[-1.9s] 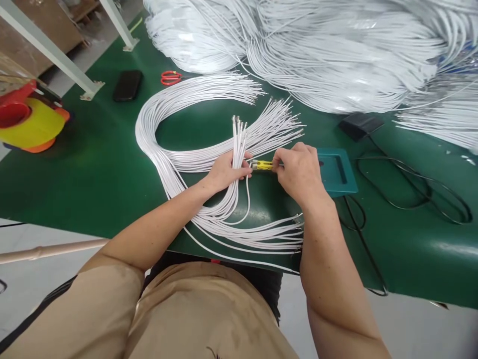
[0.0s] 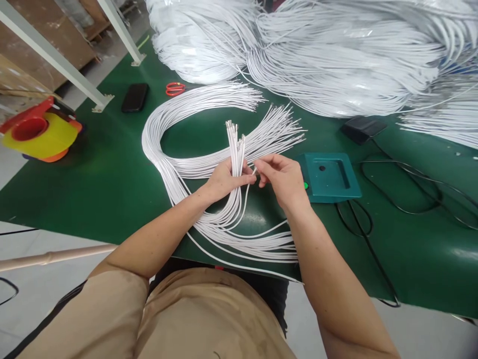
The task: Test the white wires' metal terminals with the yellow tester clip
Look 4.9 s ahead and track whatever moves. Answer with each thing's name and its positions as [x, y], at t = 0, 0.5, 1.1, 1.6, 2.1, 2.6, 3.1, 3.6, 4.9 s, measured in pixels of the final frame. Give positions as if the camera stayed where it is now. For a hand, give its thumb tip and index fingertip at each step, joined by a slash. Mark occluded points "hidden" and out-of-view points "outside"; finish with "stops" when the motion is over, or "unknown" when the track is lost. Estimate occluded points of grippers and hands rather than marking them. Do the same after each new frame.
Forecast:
left hand: [257, 179]/[247, 171] [256, 179]/[246, 171] [261, 181]/[248, 174] [255, 176]/[249, 164] [254, 177]/[257, 162] [253, 177]/[254, 162] [253, 178]/[252, 162] [251, 180]/[252, 166] [260, 180]/[254, 174]
right hand: [256, 160]/[257, 165] [253, 165]/[255, 168] [258, 153]/[256, 167] [256, 159]/[254, 165] [258, 168]/[261, 174] [262, 167]/[260, 170] [282, 169]/[275, 173] [297, 158]/[297, 150] [259, 163]/[261, 167]

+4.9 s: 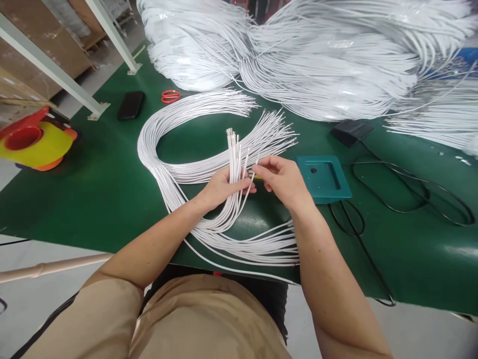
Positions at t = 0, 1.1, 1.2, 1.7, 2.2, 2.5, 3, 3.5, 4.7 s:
left hand: [254, 183]/[249, 178] [257, 183]/[245, 182] [257, 183]/[247, 182] [252, 180]/[247, 167] [249, 176]/[248, 165] [249, 179]/[248, 166] [249, 183]/[248, 170] [246, 180]/[245, 167] [253, 187]/[253, 187]
right hand: [252, 167]/[255, 171] [255, 156]/[251, 170] [253, 158]/[253, 174] [250, 167]/[251, 170] [258, 170]/[256, 173] [272, 176]/[268, 176] [271, 171]/[268, 174] [283, 163]/[285, 151] [247, 170]/[250, 175]

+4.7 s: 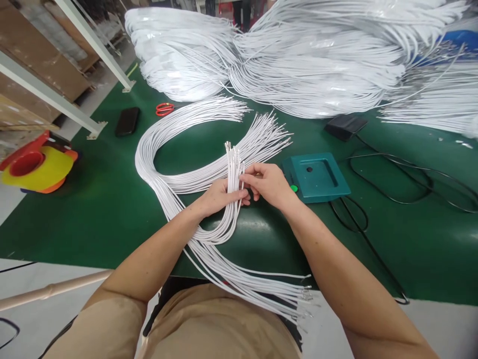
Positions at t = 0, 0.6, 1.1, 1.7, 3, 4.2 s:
left hand: [249, 191]/[250, 192] [250, 187]/[239, 185] [250, 183]/[236, 181] [247, 183]/[237, 178] [245, 186]/[243, 172] [243, 185]/[241, 174]
right hand: [241, 175]/[245, 179] [246, 167]/[251, 172] [245, 169]/[247, 174] [247, 165]/[245, 174] [271, 173]/[266, 177] [241, 230]/[248, 242]

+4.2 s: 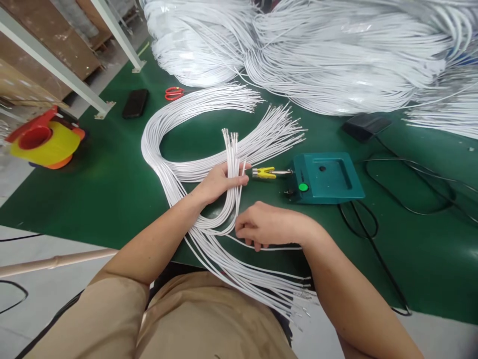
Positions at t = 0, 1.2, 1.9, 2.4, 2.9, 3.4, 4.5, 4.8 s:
left hand: [250, 179]/[249, 168] [259, 184]/[245, 180] [253, 178]/[253, 164] [253, 178]/[252, 165] [252, 181]/[252, 167] [248, 178]/[248, 164] [258, 187]/[256, 170] [255, 178]/[242, 174]
right hand: [245, 225]/[251, 237] [255, 161]/[257, 176] [257, 168]/[254, 176] [277, 172]/[271, 176] [279, 170]/[273, 174] [287, 159]/[286, 152] [250, 170]/[254, 175] [254, 167]/[257, 174]

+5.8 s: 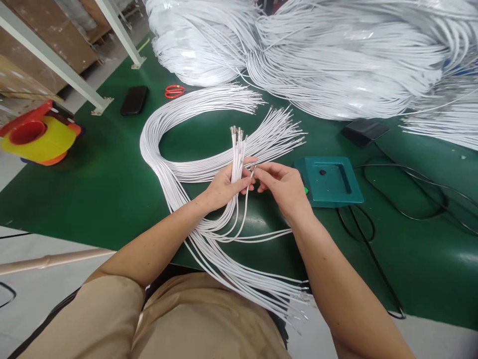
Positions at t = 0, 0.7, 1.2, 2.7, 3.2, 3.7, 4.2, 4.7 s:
left hand: [256, 179]/[256, 161] [253, 179]/[253, 165] [253, 183]/[253, 169] [255, 179]/[253, 183] [251, 175]/[239, 171] [257, 182]/[241, 175] [256, 182]/[246, 177] [254, 179]/[253, 161]
right hand: [256, 167]/[253, 173] [276, 175]/[271, 175] [282, 167]/[279, 163] [253, 170]/[257, 179] [253, 170]/[253, 174] [252, 169]/[253, 176] [254, 163]/[259, 176] [253, 168]/[252, 173]

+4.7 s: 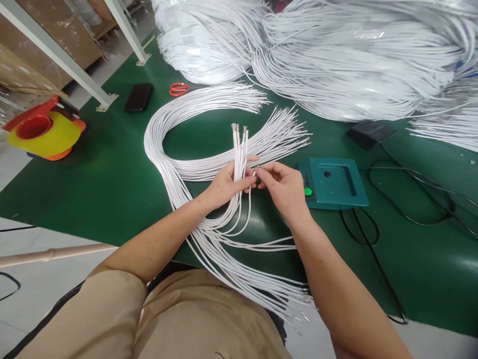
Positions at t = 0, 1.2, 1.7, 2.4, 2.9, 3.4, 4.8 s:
left hand: [258, 179]/[257, 161] [256, 182]/[256, 169] [254, 179]/[252, 166] [256, 179]/[255, 169] [260, 180]/[247, 175] [260, 180]/[247, 175] [260, 181]/[262, 165]
right hand: [258, 169]/[257, 173] [284, 172]/[277, 173] [288, 164]/[288, 155] [257, 188]/[258, 198] [254, 171]/[257, 174] [261, 168]/[263, 174] [268, 167]/[263, 172]

